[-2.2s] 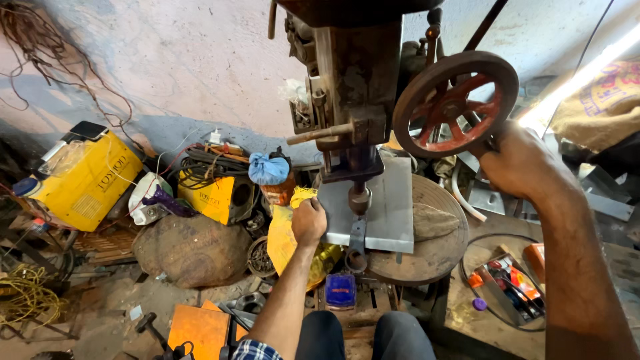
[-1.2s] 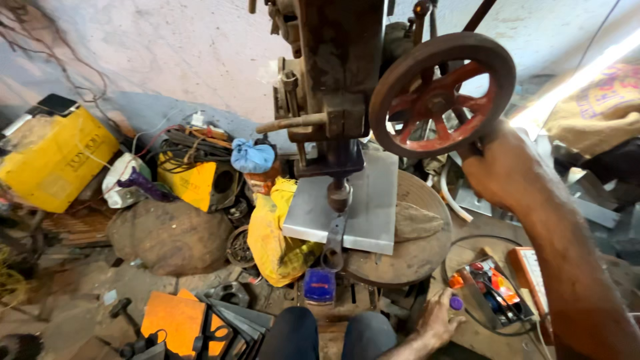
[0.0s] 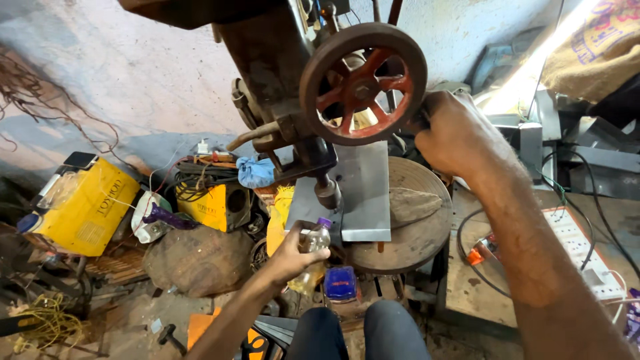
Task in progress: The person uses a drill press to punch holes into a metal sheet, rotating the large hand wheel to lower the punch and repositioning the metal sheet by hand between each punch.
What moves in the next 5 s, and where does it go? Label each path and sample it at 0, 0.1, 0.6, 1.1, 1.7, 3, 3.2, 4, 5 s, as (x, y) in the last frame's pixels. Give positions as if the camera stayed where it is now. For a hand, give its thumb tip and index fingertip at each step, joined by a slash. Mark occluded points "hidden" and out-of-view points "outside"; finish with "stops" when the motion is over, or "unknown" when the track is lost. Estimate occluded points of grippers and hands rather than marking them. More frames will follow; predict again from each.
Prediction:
small clear oil bottle with purple cap: (313, 246) (314, 246) (316, 240) (317, 240) (380, 297) (472, 292) (466, 294) stops
left hand: (326, 254)/(316, 232) (328, 251)/(318, 233) (329, 233)/(301, 216) (329, 232)/(303, 218) (391, 310)/(379, 275) (473, 302)/(473, 268) (479, 315)/(459, 273) (291, 197)/(284, 200) (320, 197)/(298, 203)
right hand: (416, 122)/(418, 121) (415, 122)/(416, 121) (413, 117)/(417, 124) (413, 116)/(419, 127) (405, 119)/(411, 122) (415, 132)/(413, 108) (415, 135)/(411, 114) (414, 131)/(417, 117) (415, 128)/(427, 121)

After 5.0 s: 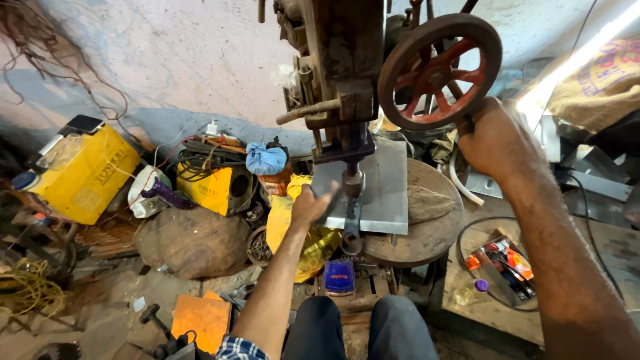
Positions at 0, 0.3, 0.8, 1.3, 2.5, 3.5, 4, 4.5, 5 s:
left hand: (336, 186)/(309, 191) (342, 200)/(312, 194) (327, 183)/(313, 191) (313, 187)/(311, 195) (311, 188)/(310, 194) (318, 182)/(308, 184) (315, 184)/(303, 186) stops
right hand: (459, 121)/(469, 116) (457, 121)/(467, 118) (458, 122)/(464, 115) (456, 119)/(463, 118) (456, 123)/(460, 120) (455, 122)/(461, 115) (452, 125)/(452, 118) (461, 125)/(466, 121) (464, 124)/(466, 121)

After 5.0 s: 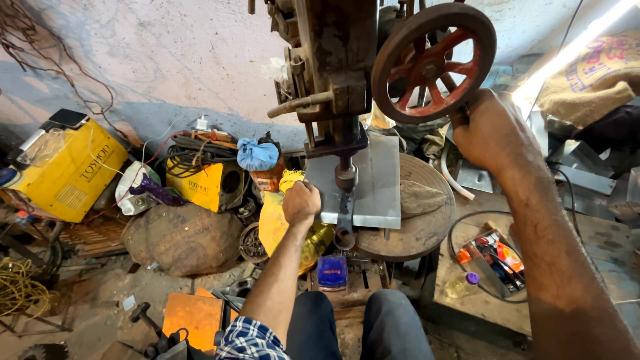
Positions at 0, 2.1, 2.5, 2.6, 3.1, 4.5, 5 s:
drill press feed lever: (459, 116) hidden hidden (442, 111) (462, 109) (449, 111) (450, 110)
left hand: (307, 180)/(306, 191) (312, 185)/(311, 191) (307, 193)/(304, 197) (299, 193)/(297, 196) (306, 182)/(304, 190) stops

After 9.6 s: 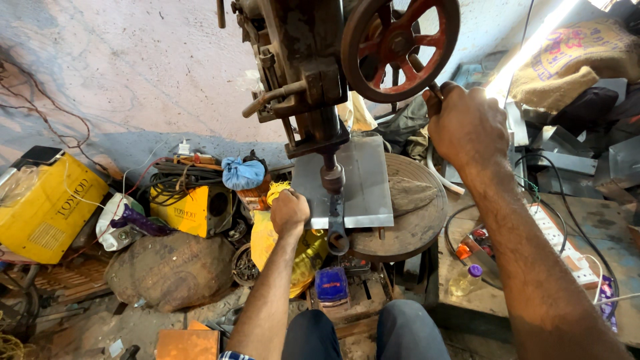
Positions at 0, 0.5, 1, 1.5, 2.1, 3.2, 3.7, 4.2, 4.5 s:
drill press feed lever: (435, 88) (435, 89) (436, 88) (445, 78) (474, 31) hidden outside (478, 17) (458, 40)
right hand: (427, 97)/(445, 100) (426, 96)/(446, 100) (428, 96)/(444, 94) (434, 98)/(437, 77) outside unknown

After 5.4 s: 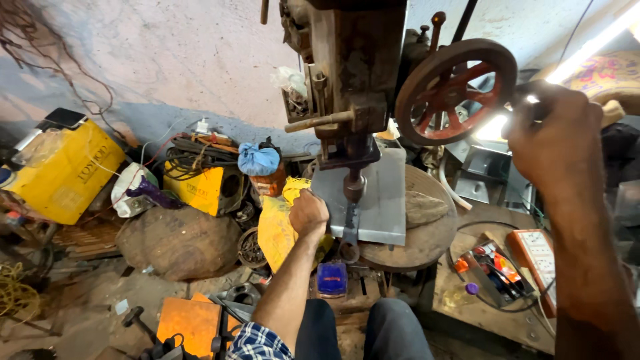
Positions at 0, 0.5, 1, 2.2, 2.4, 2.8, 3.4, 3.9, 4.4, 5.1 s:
drill press feed lever: (518, 102) (535, 40) (525, 31) (483, 130) (472, 130) (470, 134) (471, 128) stops
right hand: (522, 101)/(515, 97) outside outside (471, 132)/(473, 116) (452, 95)/(445, 95) (474, 84)/(455, 88) (462, 95)/(451, 87) (456, 113)/(459, 91) (459, 108)/(461, 86) (457, 107)/(458, 88)

